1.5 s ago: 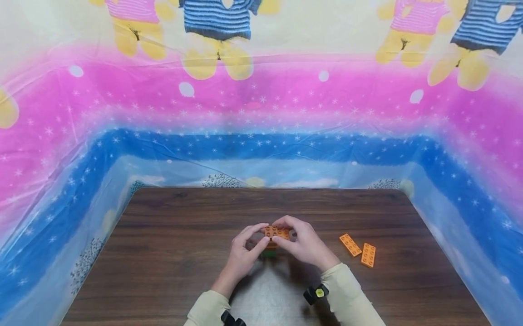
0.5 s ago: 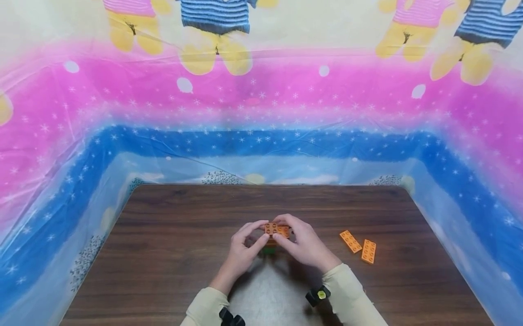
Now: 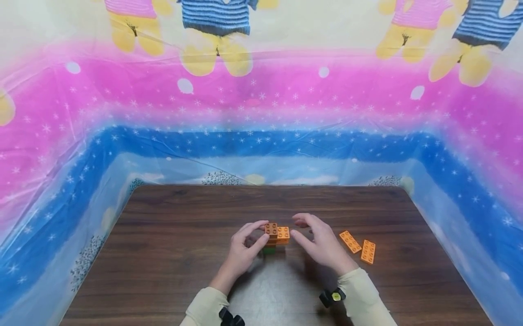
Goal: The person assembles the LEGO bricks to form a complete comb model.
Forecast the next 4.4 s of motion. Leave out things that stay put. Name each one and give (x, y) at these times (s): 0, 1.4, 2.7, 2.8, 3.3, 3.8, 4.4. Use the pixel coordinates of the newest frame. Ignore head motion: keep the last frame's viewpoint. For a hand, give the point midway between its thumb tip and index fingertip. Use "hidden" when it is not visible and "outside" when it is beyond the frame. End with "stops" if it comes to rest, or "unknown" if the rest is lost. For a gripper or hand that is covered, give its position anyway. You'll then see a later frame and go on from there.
right hand: (285, 222) (334, 236) (360, 244) (361, 244) (366, 242) stops

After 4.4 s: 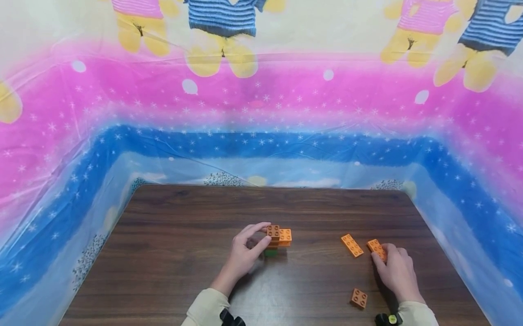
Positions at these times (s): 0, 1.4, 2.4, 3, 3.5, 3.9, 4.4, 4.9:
orange 2x4 LEGO plate: (378, 250) (347, 233) (315, 223) (298, 224) (290, 226) (284, 228) stops
right hand: (368, 246) (337, 229) (307, 221) (291, 222) (283, 223) (277, 226) stops

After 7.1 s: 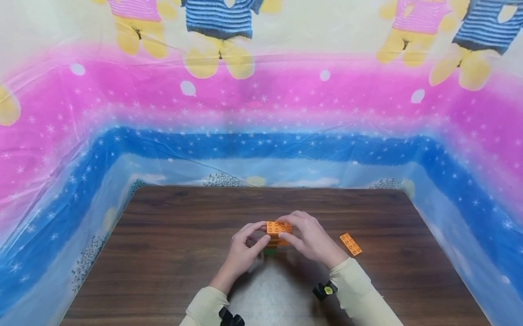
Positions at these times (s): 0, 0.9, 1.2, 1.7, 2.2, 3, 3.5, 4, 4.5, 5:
right hand: (272, 225) (271, 225) (270, 225) (271, 225) (271, 225) (271, 225) (274, 226) (292, 227) (313, 240) (326, 261)

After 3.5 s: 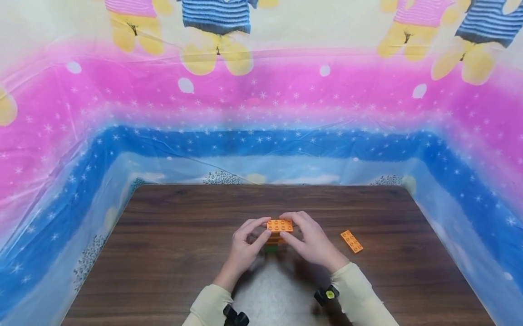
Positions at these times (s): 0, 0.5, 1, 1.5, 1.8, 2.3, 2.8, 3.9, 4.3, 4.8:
brown 2x2 LEGO brick: hidden hidden (358, 293) (358, 292) (358, 292) (359, 292) (360, 288) (347, 267) (339, 254) (326, 233)
right hand: (275, 223) (293, 225) (313, 237) (327, 258) (333, 270) (339, 285) (339, 284) (330, 262) (324, 250) (313, 230)

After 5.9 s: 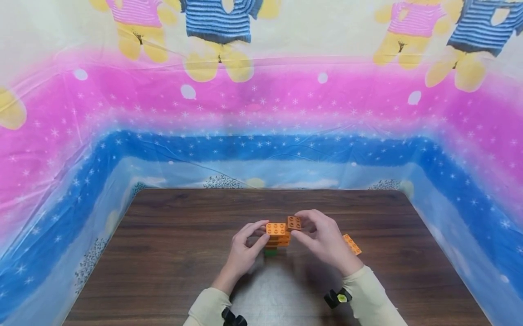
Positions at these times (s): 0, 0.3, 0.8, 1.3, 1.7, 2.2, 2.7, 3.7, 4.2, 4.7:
brown 2x2 LEGO brick: (294, 223) (288, 222) (278, 223) (275, 224) stops
right hand: (287, 222) (281, 221) (272, 222) stops

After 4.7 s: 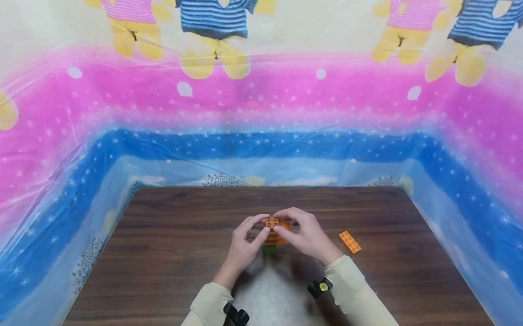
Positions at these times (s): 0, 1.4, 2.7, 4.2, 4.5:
right hand: (269, 220) (284, 222) (332, 234) (339, 241) (339, 242)

